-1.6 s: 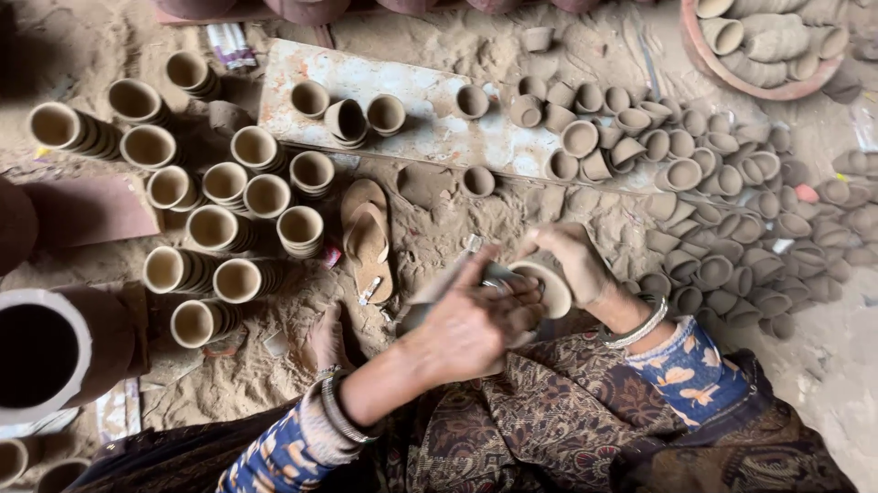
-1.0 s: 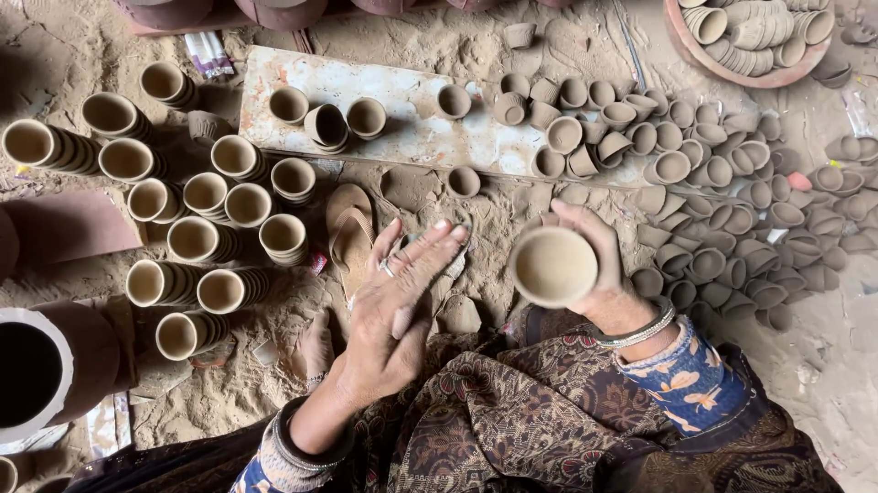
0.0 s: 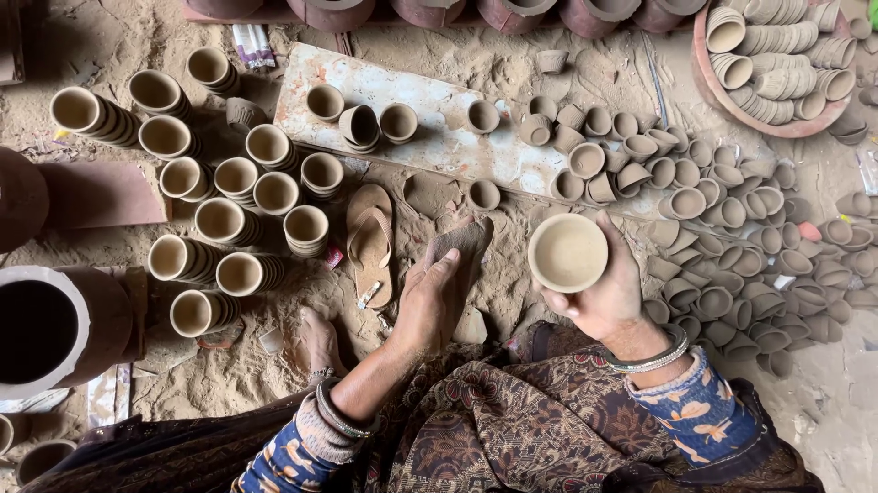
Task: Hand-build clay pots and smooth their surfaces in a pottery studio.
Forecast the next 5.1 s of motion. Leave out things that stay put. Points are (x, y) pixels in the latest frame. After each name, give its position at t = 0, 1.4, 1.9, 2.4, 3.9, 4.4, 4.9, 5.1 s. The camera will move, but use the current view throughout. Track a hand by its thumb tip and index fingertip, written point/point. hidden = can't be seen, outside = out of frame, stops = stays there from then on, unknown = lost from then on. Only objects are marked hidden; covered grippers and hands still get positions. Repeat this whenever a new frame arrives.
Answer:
smooth clay cup: (568, 252) (561, 261) (579, 256) (587, 258) (574, 250) (561, 251) (546, 285) (543, 291)
flat gray sanding piece: (460, 257) (512, 286) (450, 251) (466, 261) (532, 293) (454, 251) hidden hidden
left hand: (454, 252)/(468, 220) (534, 319)/(560, 278) (455, 247)/(468, 212) (475, 274)/(478, 225) (529, 315)/(553, 279) (456, 259)/(462, 216) (499, 289)/(480, 213) (525, 303)/(505, 227)
right hand: (603, 214)/(537, 223) (590, 231)/(551, 239) (622, 225)/(568, 220) (632, 220)/(570, 223) (617, 217)/(576, 214) (599, 220)/(559, 219) (570, 240)/(525, 252) (555, 247)/(513, 254)

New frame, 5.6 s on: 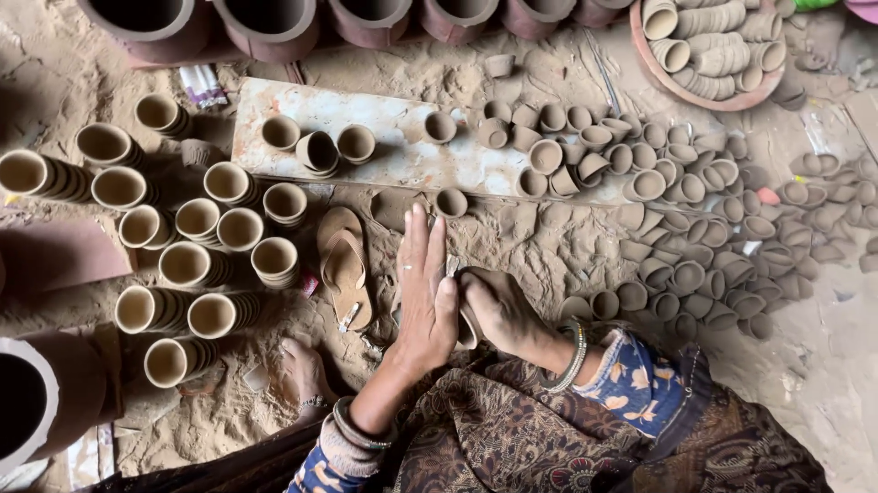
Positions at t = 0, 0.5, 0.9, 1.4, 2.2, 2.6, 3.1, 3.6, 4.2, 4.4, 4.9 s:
smooth clay cup: (466, 312) (469, 305) (455, 327) (478, 255) (479, 260) (447, 234) (359, 131) (381, 122) (394, 178) (421, 214) (62, 250)
flat gray sanding piece: hidden (414, 307) (440, 288) (438, 292) (410, 291) (449, 262) (435, 265) (424, 268) stops
short stack of clay cups: (355, 144) (355, 144) (355, 144) (355, 144) (355, 144) (355, 144) (355, 144) (383, 116) (399, 175) (425, 212) (63, 255)
left hand: (461, 296)/(449, 229) (470, 298)/(458, 236) (418, 257)/(426, 219) (404, 253)/(427, 230) (364, 250)/(399, 242) (440, 254)/(453, 254) (378, 147)/(379, 144) (392, 144)/(385, 130) (394, 168)/(385, 155) (415, 197)/(416, 192) (67, 256)/(64, 224)
right hand: (473, 282)/(468, 298) (458, 293)/(459, 303) (464, 294)/(459, 303) (475, 278)/(473, 244) (480, 287)/(484, 228) (528, 320)/(513, 263) (522, 357)/(508, 301) (519, 362)/(512, 309) (521, 356)/(508, 302) (523, 346)/(508, 294) (518, 286)/(507, 245)

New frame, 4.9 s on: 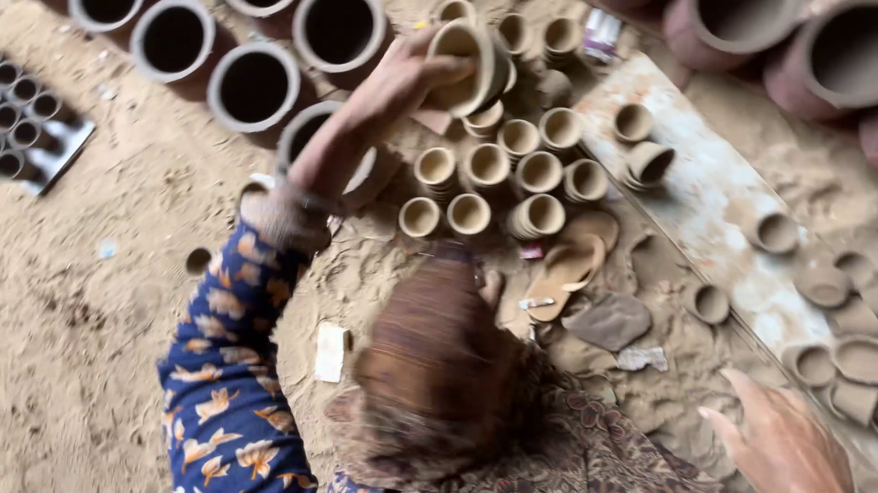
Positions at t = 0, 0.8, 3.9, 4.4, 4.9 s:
smooth clay cup: (464, 66) (367, 244) (386, 233) stops
short stack of clay cups: (483, 74) (376, 250) (369, 251) stops
stack of nested clay cups: (648, 166) (648, 166) (645, 245) (418, 268) (404, 245)
small clay cup: (631, 123) (631, 123) (621, 244) (414, 267) (402, 241)
left hand: (468, 74)/(480, 49) (354, 245)/(353, 233) (625, 243)/(638, 227) (417, 278)/(415, 262) (400, 254)/(402, 252)
right hand: (706, 412)/(732, 370) (685, 375)/(702, 333) unknown

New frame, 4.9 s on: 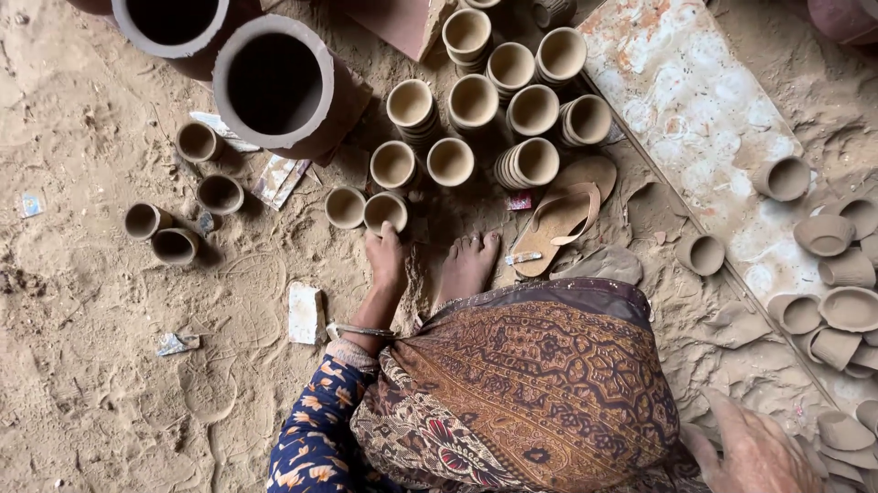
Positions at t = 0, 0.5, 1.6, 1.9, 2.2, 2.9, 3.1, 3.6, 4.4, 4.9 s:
flat gray sanding piece: (606, 267) (606, 267) (604, 257) (624, 281) (644, 255) (649, 271) (672, 270) (707, 336) (702, 329) (593, 337)
stack of nested clay cups: (387, 216) (405, 211) stops
rough-rimmed clay cup: hidden hidden outside outside outside outside outside (810, 400) outside outside
left hand: (383, 225)/(386, 222) (409, 239)/(421, 242) (611, 258)/(618, 219) (625, 267)/(648, 253) (641, 272)/(660, 246) (669, 284)/(701, 267) (697, 280)/(733, 257) (760, 309)/(818, 316) (787, 346)/(813, 303) (647, 360)/(670, 324)
right hand: (691, 437)/(717, 390) (685, 455)/(714, 411) (688, 490)/(719, 462) outside outside outside outside (759, 430)/(774, 413) (810, 458)/outside (845, 451)/outside

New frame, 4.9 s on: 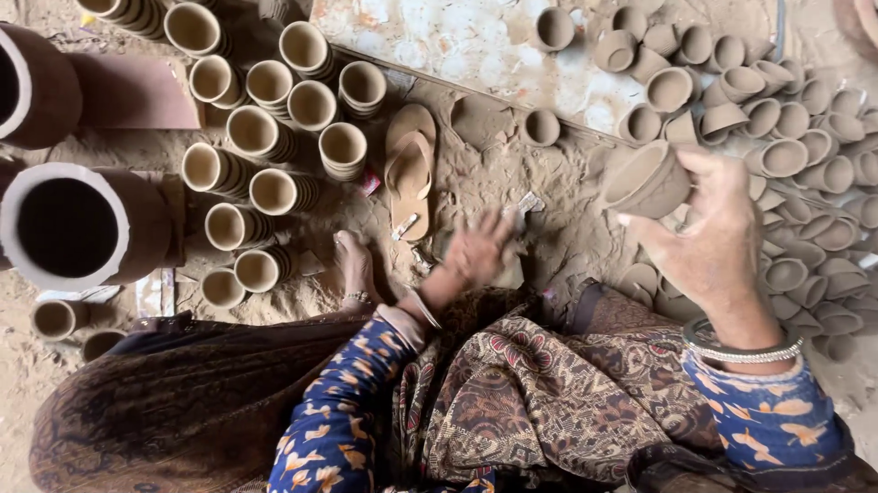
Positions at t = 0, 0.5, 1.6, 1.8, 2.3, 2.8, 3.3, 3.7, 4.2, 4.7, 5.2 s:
flat gray sanding piece: (491, 257) (485, 258) (464, 271) stops
rough-rimmed clay cup: (645, 182) (653, 195) (809, 201) (765, 185) (591, 224) (577, 264) (575, 277) (575, 279) (583, 264) stops
thin scraping stick: hidden hidden (494, 137) (500, 145) (483, 199) (541, 264) (535, 270) (559, 272) (579, 269) stops
left hand: (517, 248)/(514, 208) (476, 248)/(471, 247) (489, 159)/(485, 150) (500, 173)/(506, 165) (479, 223)/(486, 193) (537, 275)/(547, 257) (533, 288)/(539, 261) (557, 286)/(560, 261) (573, 282)/(572, 265) (561, 265)/(566, 251) (559, 278)/(569, 265)
right hand: (620, 220)/(677, 160) (682, 223)/(661, 174) outside/(772, 167) (834, 163)/(741, 149) (599, 217)/(604, 176) (613, 212)/(560, 213) (620, 225)/(552, 220) (616, 238)/(551, 232) (629, 227)/(577, 207) (634, 217)/(572, 202) (636, 214)/(573, 204)

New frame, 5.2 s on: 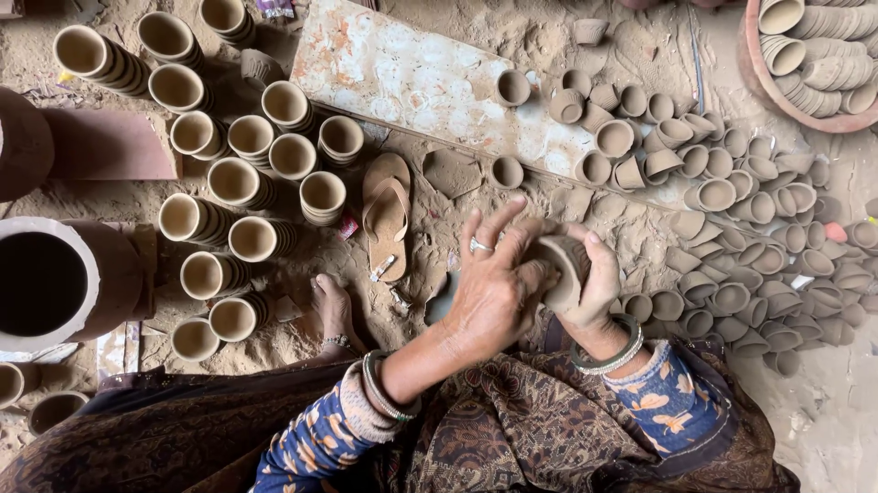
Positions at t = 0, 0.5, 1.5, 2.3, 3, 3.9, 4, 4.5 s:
thin scraping stick: (554, 275) (482, 221) (549, 268) (555, 262) (558, 272) (551, 273) stops
left hand: (540, 286)/(548, 273) (491, 243)/(490, 236) (549, 276)/(547, 259) (556, 275)/(550, 262) (558, 276)/(555, 261) (529, 275)/(543, 258) (530, 280)/(541, 264) (531, 293)/(539, 277)
right hand: (600, 231)/(546, 224) (608, 235)/(553, 232) (536, 269)/(556, 237) (571, 253)/(551, 235) (545, 266)/(557, 243) (541, 272)/(554, 242) (544, 272)/(556, 238) (572, 254)/(546, 238)

